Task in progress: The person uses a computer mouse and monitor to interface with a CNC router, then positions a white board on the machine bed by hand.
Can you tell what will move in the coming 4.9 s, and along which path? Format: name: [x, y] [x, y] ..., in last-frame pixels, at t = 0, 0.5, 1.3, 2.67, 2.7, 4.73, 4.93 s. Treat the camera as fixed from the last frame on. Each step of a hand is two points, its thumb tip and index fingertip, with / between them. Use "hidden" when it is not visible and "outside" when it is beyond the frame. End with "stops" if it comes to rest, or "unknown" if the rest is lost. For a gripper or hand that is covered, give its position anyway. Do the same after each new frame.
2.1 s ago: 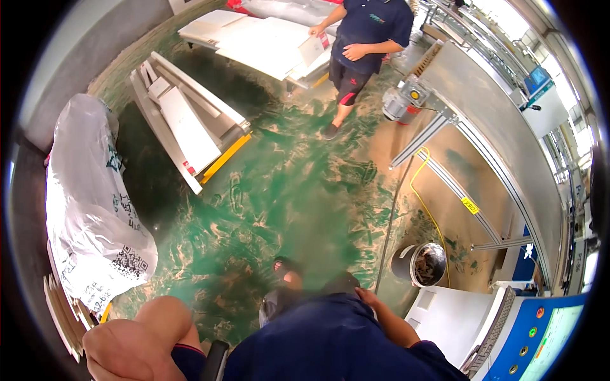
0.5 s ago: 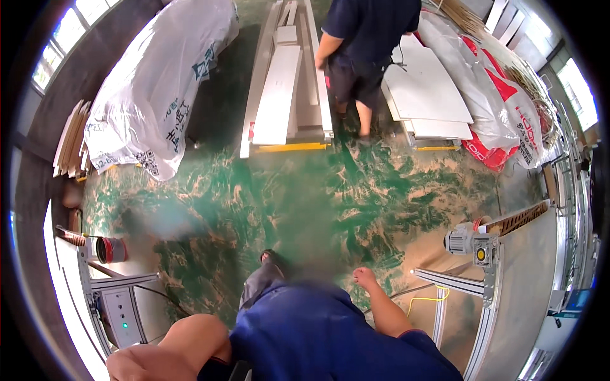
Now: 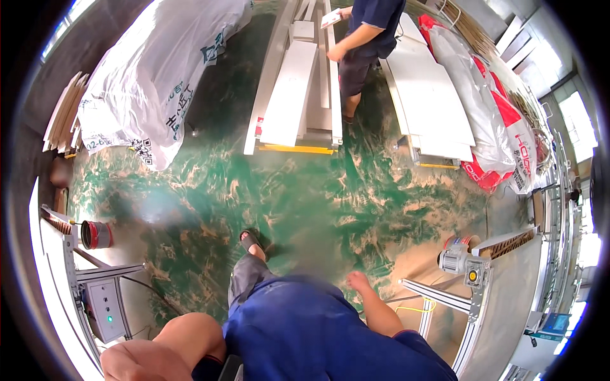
left hand: outside [42, 258]/[61, 228] [48, 113]/[56, 97] [23, 168]/[23, 165] [24, 167]/[23, 163] unknown
right hand: [348, 273]/[348, 275] [313, 246]/[317, 243] [278, 168]/[282, 171] [144, 183]/[147, 183] [142, 183]/[144, 182] [55, 171]/[55, 171] [50, 176]/[50, 176]

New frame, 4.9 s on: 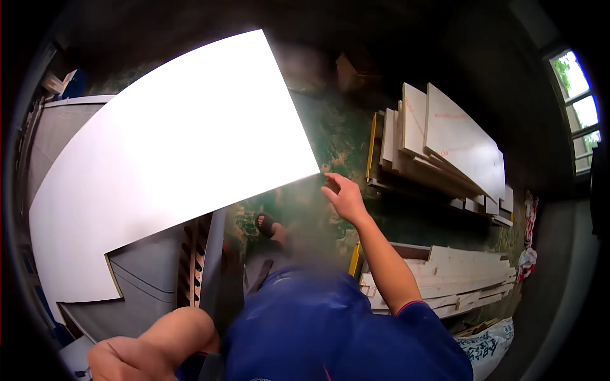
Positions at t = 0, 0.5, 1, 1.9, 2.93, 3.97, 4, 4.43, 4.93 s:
left hand: outside [120, 339]/[113, 293] [460, 305]/[365, 290] [527, 338]/[526, 357] [561, 143]/[580, 135] [572, 155]/[574, 164] [571, 158]/[575, 163] [561, 173]/[572, 172] unknown
right hand: [326, 186]/[329, 177] [338, 187]/[343, 184] [295, 87]/[289, 102] [245, 100]/[251, 107] [263, 114]/[267, 123] outside unknown

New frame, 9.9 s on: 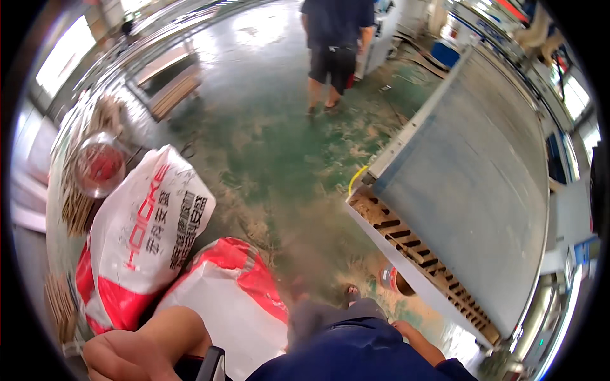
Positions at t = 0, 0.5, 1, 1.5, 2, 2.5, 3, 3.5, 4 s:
left hand: outside [378, 380]/outside unknown
right hand: [387, 328]/[389, 327] [350, 359]/[350, 360] [354, 367]/[350, 368] [357, 379]/[353, 380] [352, 379]/[347, 378] outside outside outside outside

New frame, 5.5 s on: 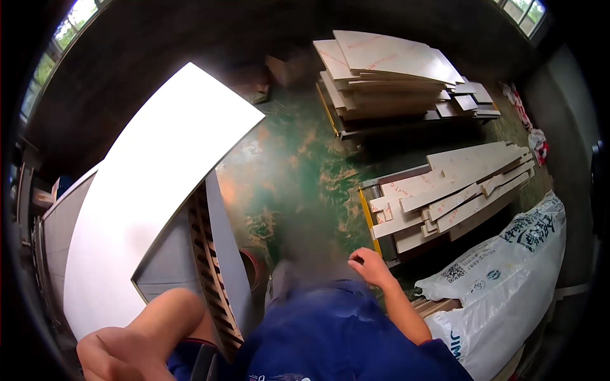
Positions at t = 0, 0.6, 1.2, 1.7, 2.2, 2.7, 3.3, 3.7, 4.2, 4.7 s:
left hand: outside [201, 60]/[194, 54] [177, 31]/[174, 46] [176, 1]/[170, 9] outside outside outside outside outside outside
right hand: [352, 260]/[355, 256] [270, 145]/[271, 141] [268, 105]/[267, 105] [182, 87]/[180, 82] [179, 93]/[189, 88] stops

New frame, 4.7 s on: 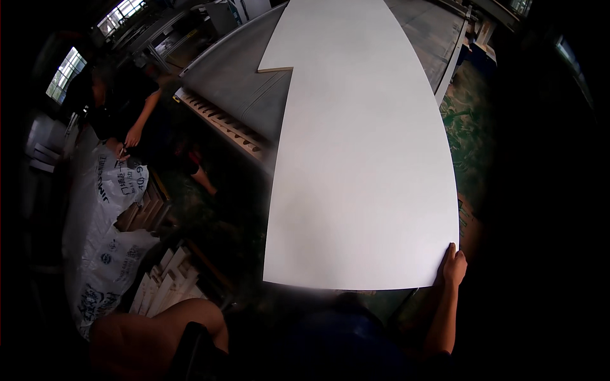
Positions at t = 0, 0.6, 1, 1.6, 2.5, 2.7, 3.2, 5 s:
large notched white board: [358, 110] [358, 110] [358, 110] [358, 110] [358, 110] [358, 110] [358, 110] [314, 66]
left hand: outside/[173, 345] outside outside outside outside outside outside [71, 166]/[68, 170]

